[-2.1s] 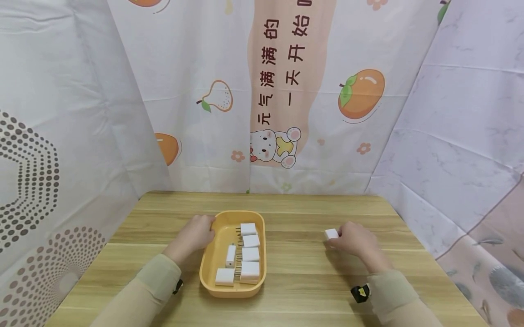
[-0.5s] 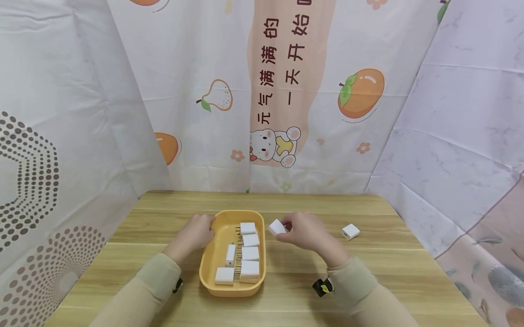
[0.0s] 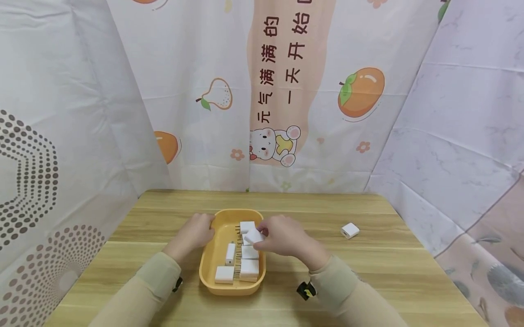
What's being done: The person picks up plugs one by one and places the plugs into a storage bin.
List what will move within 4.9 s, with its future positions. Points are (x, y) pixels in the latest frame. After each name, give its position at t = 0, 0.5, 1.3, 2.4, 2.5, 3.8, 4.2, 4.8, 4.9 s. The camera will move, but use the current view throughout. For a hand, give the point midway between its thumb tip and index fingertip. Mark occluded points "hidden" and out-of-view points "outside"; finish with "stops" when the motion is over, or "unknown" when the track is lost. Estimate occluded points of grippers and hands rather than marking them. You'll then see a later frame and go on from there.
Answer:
white charger plug: (254, 237) (234, 249) (224, 258) (221, 268) stops
right hand: (261, 244) (242, 258) (232, 266) (229, 271) (229, 271) (254, 242) (277, 229) (314, 218) (318, 217)

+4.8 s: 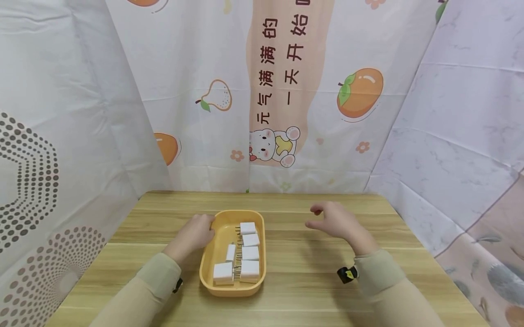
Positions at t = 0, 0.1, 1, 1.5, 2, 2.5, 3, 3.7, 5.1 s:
white charger plug: (349, 231) (349, 231) (349, 231) (349, 231) (350, 230) (349, 230) (349, 230) (347, 226) (304, 213)
right hand: (313, 218) (318, 218) (346, 216) (357, 221) (360, 232) (358, 241) (359, 241) (355, 234) (312, 218)

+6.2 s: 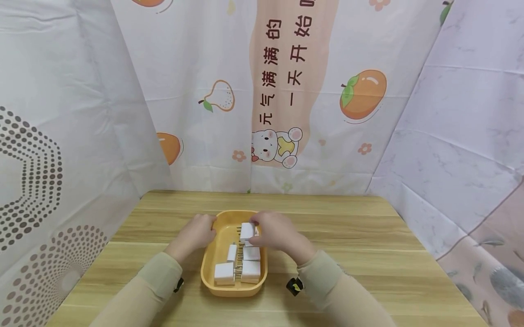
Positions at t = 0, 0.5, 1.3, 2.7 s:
white charger plug: (247, 231) (238, 234) (232, 243) hidden
right hand: (254, 234) (246, 240) (240, 248) unknown

